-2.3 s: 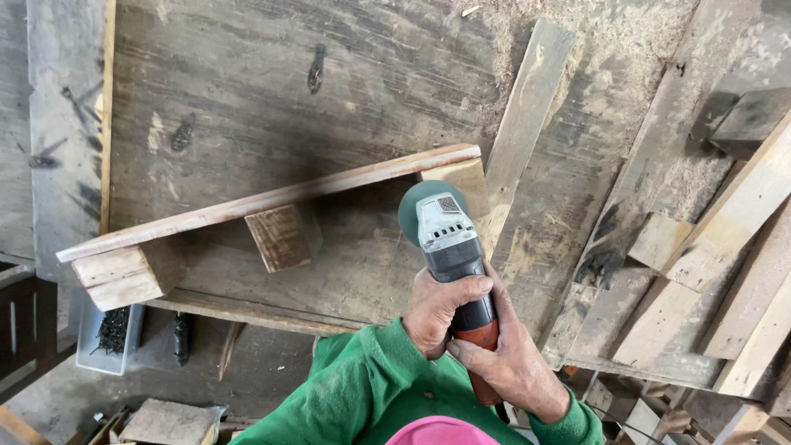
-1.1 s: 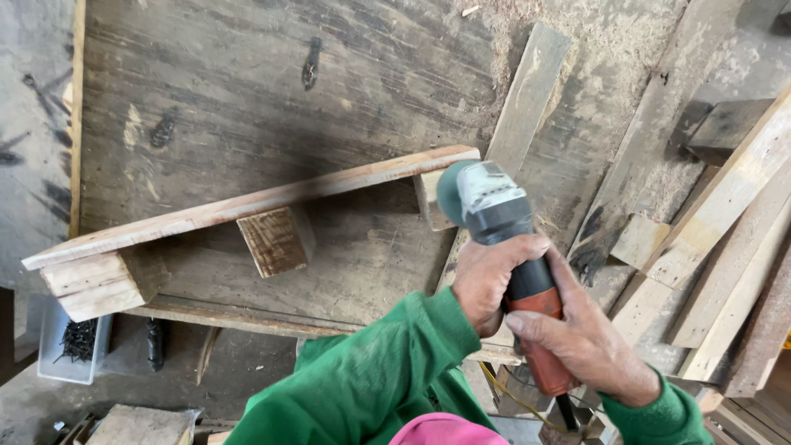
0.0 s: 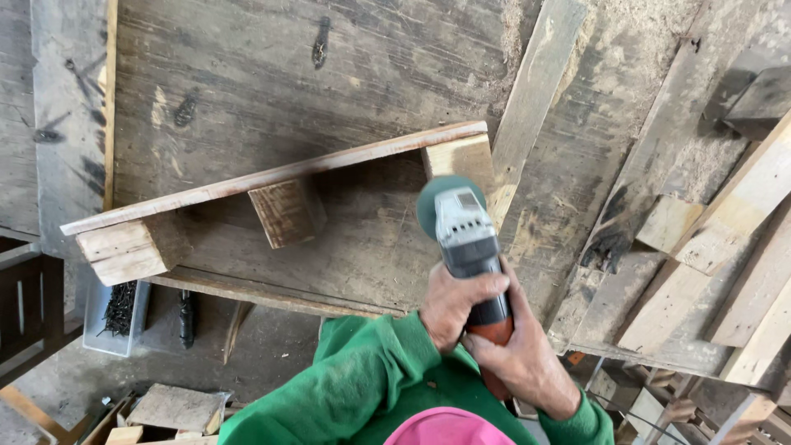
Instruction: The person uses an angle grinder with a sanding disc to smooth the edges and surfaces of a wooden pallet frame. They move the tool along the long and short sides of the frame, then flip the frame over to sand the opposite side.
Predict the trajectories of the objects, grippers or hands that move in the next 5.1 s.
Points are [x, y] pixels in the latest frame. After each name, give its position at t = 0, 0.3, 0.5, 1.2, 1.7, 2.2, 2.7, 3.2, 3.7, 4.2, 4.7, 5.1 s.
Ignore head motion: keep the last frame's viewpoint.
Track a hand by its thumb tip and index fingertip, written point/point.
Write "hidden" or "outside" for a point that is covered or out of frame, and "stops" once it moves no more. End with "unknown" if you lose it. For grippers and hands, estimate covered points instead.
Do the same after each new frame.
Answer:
angle grinder with sanding disc: [472, 261] [454, 236] [459, 260] [464, 274] [451, 253] [468, 287] [483, 281] [509, 269] [522, 262] [479, 256] [494, 259] [515, 255]
left hand: [502, 281]/[497, 263] [481, 255]/[482, 244] [486, 280]/[483, 260] [492, 297]/[487, 275] [479, 275]/[477, 258] [499, 309]/[493, 290] [516, 297]/[510, 279] [544, 290]/[536, 269] [552, 281]/[546, 260] [512, 276]/[509, 255] [526, 278]/[520, 257] [545, 276]/[542, 259]
right hand: [470, 339]/[498, 253] [456, 320]/[486, 237] [459, 338]/[489, 255] [463, 355]/[490, 268] [454, 337]/[479, 250] [470, 365]/[496, 282] [490, 352]/[513, 272] [506, 338]/[538, 264] [515, 324]/[549, 255] [487, 334]/[517, 250] [500, 328]/[529, 248] [514, 324]/[550, 249]

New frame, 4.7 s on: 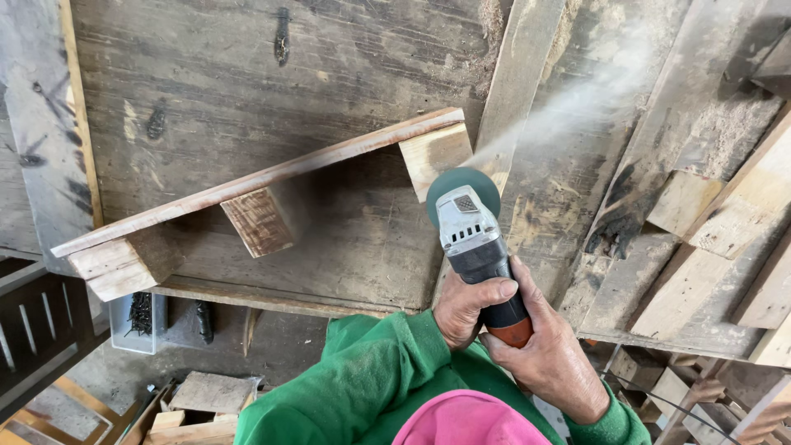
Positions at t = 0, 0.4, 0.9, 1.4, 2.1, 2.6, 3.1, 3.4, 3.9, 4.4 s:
angle grinder with sanding disc: [480, 263] [503, 257] [488, 247] [466, 249] [495, 248] [525, 247] [456, 237] [466, 239] [488, 240] [521, 234]
left hand: [509, 286]/[507, 260] [531, 282]/[531, 260] [519, 276]/[521, 247] [494, 268]/[496, 244] [524, 272]/[524, 248] [557, 272]/[556, 249] [484, 254]/[486, 235] [493, 261]/[494, 239] [517, 264]/[515, 241] [549, 264]/[549, 240]
right hand: [487, 335]/[518, 248] [504, 329]/[543, 247] [488, 323]/[529, 240] [475, 324]/[504, 235] [500, 323]/[535, 240] [523, 323]/[567, 248] [469, 317]/[498, 228] [474, 316]/[505, 227] [492, 315]/[528, 235] [509, 312]/[559, 238]

